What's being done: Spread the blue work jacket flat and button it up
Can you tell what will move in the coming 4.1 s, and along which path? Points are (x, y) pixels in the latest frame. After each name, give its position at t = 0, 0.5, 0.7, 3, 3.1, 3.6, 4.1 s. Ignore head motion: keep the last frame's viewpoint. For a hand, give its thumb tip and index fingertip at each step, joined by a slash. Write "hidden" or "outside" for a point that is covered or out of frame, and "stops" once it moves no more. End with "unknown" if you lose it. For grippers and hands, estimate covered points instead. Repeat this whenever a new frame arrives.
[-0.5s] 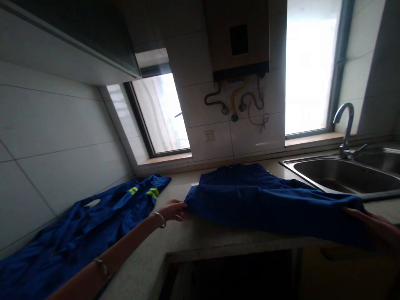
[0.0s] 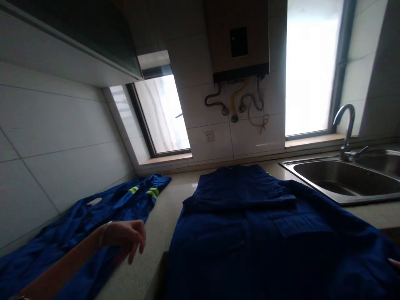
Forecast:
blue work jacket with chest stripes: (255, 214) (256, 228) (256, 228) (247, 225) (246, 226) (249, 224) (250, 230)
left hand: (141, 240)/(139, 248) (197, 212)/(196, 199) (205, 215)/(200, 201) (221, 182)/(218, 178) (225, 177)/(223, 177) (130, 158)/(122, 159) (164, 186)/(158, 179)

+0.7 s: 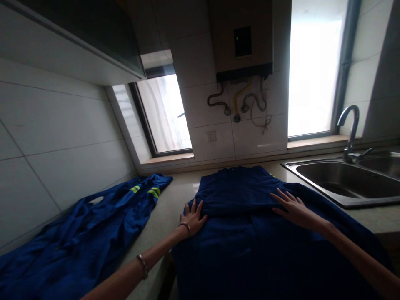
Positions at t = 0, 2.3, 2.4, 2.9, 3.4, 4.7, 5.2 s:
blue work jacket with chest stripes: (259, 229) (251, 226) (251, 226) (252, 224) (253, 231) hidden (251, 217)
left hand: (208, 215)/(203, 201) (224, 181)/(221, 178) (229, 177)/(227, 177) (133, 156)/(125, 158) (167, 185)/(161, 178) (194, 202)/(194, 195) (196, 202)/(199, 196)
right hand: (274, 210)/(270, 194) (229, 165)/(236, 150) (221, 171)/(226, 153) (260, 204)/(251, 193) (245, 225)/(235, 217) unknown

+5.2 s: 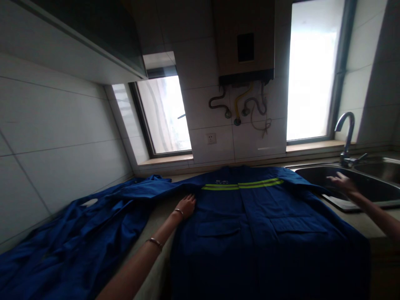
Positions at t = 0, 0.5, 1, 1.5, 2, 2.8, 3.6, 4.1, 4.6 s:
blue work jacket with chest stripes: (258, 225) (258, 225) (258, 225) (258, 225) (258, 225) (254, 218) (255, 234) (255, 221) (256, 226)
left hand: (196, 206)/(199, 200) (209, 216)/(210, 206) (216, 199)/(212, 191) (205, 190)/(200, 186) (210, 191)/(210, 183) (252, 204)/(252, 199) (251, 206)/(251, 197) stops
right hand: (320, 176)/(319, 171) (251, 203)/(250, 194) (243, 192)/(245, 185) (248, 183)/(250, 179) (233, 189)/(237, 186) (247, 185)/(249, 188) (262, 225)/(253, 225) (270, 263)/(262, 256) (271, 278)/(281, 280)

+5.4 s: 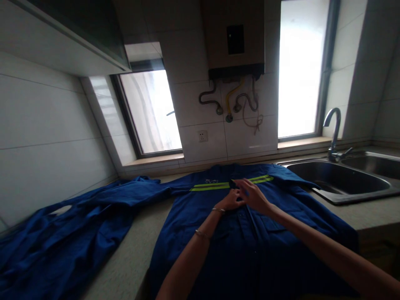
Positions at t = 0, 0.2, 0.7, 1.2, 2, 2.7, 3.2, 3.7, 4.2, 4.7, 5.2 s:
left hand: (244, 203)/(245, 198) (234, 196)/(239, 196) (229, 182)/(225, 181) (229, 180)/(230, 180) (230, 178)/(231, 179) (231, 176)/(233, 178) (232, 176)/(234, 175) (235, 176)/(237, 174) (238, 189)/(235, 191) (236, 191)/(231, 193) (235, 190)/(231, 192)
right hand: (241, 191)/(233, 184) (235, 185)/(231, 182) (240, 183)/(232, 181) (236, 183)/(231, 183) (234, 181)/(233, 181) (235, 178)/(234, 178) (236, 177)/(235, 178) (239, 175)/(240, 175) (241, 172)/(243, 172) (238, 191)/(236, 191) (238, 193)/(236, 193)

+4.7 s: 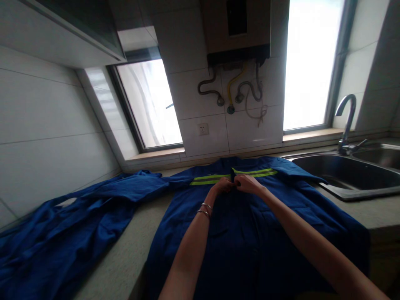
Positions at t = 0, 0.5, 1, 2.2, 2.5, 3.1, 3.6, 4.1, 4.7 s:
left hand: (237, 185)/(232, 187) (235, 184)/(231, 186) (235, 183)/(234, 186) (246, 207)/(237, 209) (244, 203)/(238, 205) (246, 198)/(237, 201) (245, 196)/(237, 201) (245, 195)/(238, 200) (244, 187)/(238, 193)
right hand: (239, 186)/(237, 185) (238, 188)/(236, 187) (237, 186)/(235, 186) (242, 177)/(241, 176) (238, 194)/(238, 193) (247, 207)/(245, 210) (244, 205)/(242, 206) (243, 201)/(242, 204) (246, 195)/(245, 183)

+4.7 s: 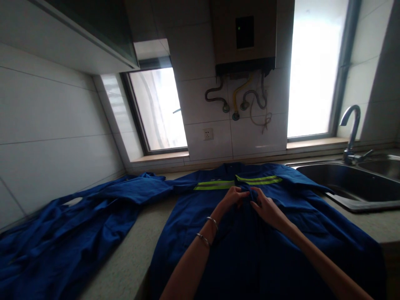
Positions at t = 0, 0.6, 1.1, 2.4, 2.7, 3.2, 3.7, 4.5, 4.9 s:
blue work jacket with chest stripes: (252, 225) (255, 224) (256, 221) (256, 225) (257, 228) (252, 235) (250, 237) (252, 231) (258, 232)
left hand: (250, 193)/(244, 199) (254, 231)/(241, 227) (253, 228)/(240, 227) (253, 224)/(241, 224) (253, 219)/(241, 220) (254, 219)/(243, 221) (255, 214)/(244, 214) (252, 194)/(244, 201) (251, 201)/(242, 218)
right hand: (252, 202)/(251, 189) (253, 197)/(250, 191) (259, 253)/(253, 256) (260, 243)/(257, 247) (264, 252)/(259, 244) (256, 236)/(251, 237) (254, 228)/(250, 230) (268, 273)/(250, 257) (285, 276)/(272, 264)

